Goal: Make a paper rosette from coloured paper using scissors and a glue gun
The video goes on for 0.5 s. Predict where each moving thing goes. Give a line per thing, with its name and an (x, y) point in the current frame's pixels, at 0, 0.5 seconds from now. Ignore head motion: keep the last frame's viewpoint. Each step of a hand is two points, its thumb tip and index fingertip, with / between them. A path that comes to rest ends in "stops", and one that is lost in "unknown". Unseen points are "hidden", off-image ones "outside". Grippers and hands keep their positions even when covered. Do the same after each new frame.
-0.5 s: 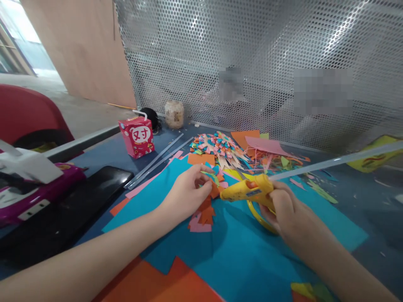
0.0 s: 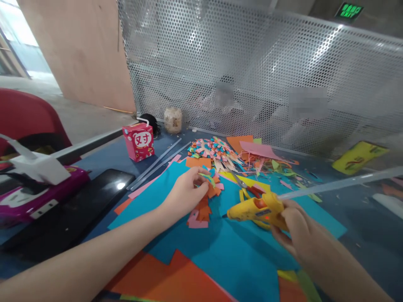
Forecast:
yellow hot glue gun: (259, 209) (313, 195)
left hand: (206, 184)/(210, 176) (215, 182)/(220, 180)
right hand: (274, 219)/(276, 227) (311, 199)/(321, 207)

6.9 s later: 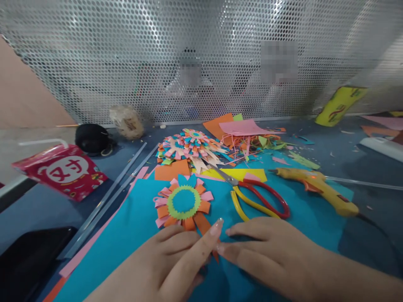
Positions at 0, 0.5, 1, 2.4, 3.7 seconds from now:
left hand: (201, 264)/(229, 229) (203, 273)/(226, 229) (195, 266)/(221, 225) (193, 261)/(225, 230) (181, 240)/(201, 201)
right hand: (242, 259)/(216, 251) (243, 274)/(214, 260) (251, 286)/(219, 269) (236, 256)/(215, 257) (252, 255)/(220, 241)

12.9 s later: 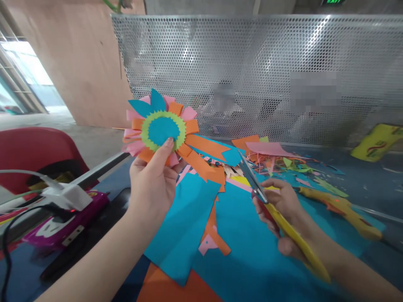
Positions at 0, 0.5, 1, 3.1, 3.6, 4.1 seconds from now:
multicoloured paper rosette: hidden hidden (189, 134) (215, 138) hidden hidden
scissors with red and yellow handles: hidden hidden (275, 204) (271, 202) (276, 214) (270, 216)
left hand: (173, 139)/(172, 132) (182, 147)/(182, 153) (183, 155)/(183, 152) (192, 159)/(194, 158) (179, 133)/(173, 132) (173, 133)/(169, 130)

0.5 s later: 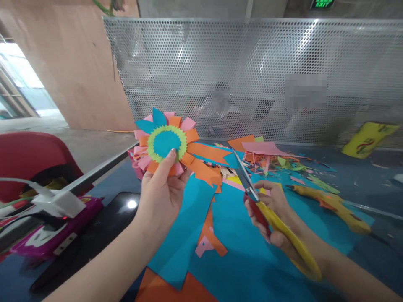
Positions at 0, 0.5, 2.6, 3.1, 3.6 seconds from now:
multicoloured paper rosette: hidden (178, 140) (204, 144) hidden hidden
scissors with red and yellow handles: hidden (269, 204) (266, 202) (270, 214) (264, 216)
left hand: (176, 151)/(176, 157) (178, 158)/(177, 156) (187, 162)/(188, 161) (173, 137)/(167, 136) (167, 137)/(162, 134)

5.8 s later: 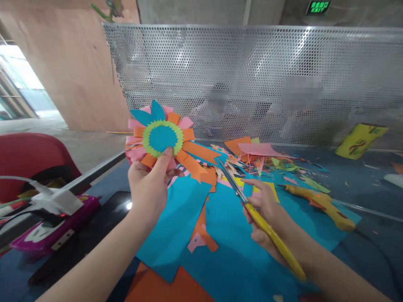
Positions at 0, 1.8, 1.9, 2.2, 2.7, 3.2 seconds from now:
multicoloured paper rosette: (162, 139) (172, 137) (171, 138) (174, 138) (174, 139) (176, 140)
scissors with red and yellow handles: (255, 214) (251, 235) stops
left hand: (174, 148)/(172, 146) (168, 146)/(163, 148) (168, 146)/(163, 148) (170, 147)/(164, 151) (171, 148)/(165, 151) (172, 149)/(167, 153)

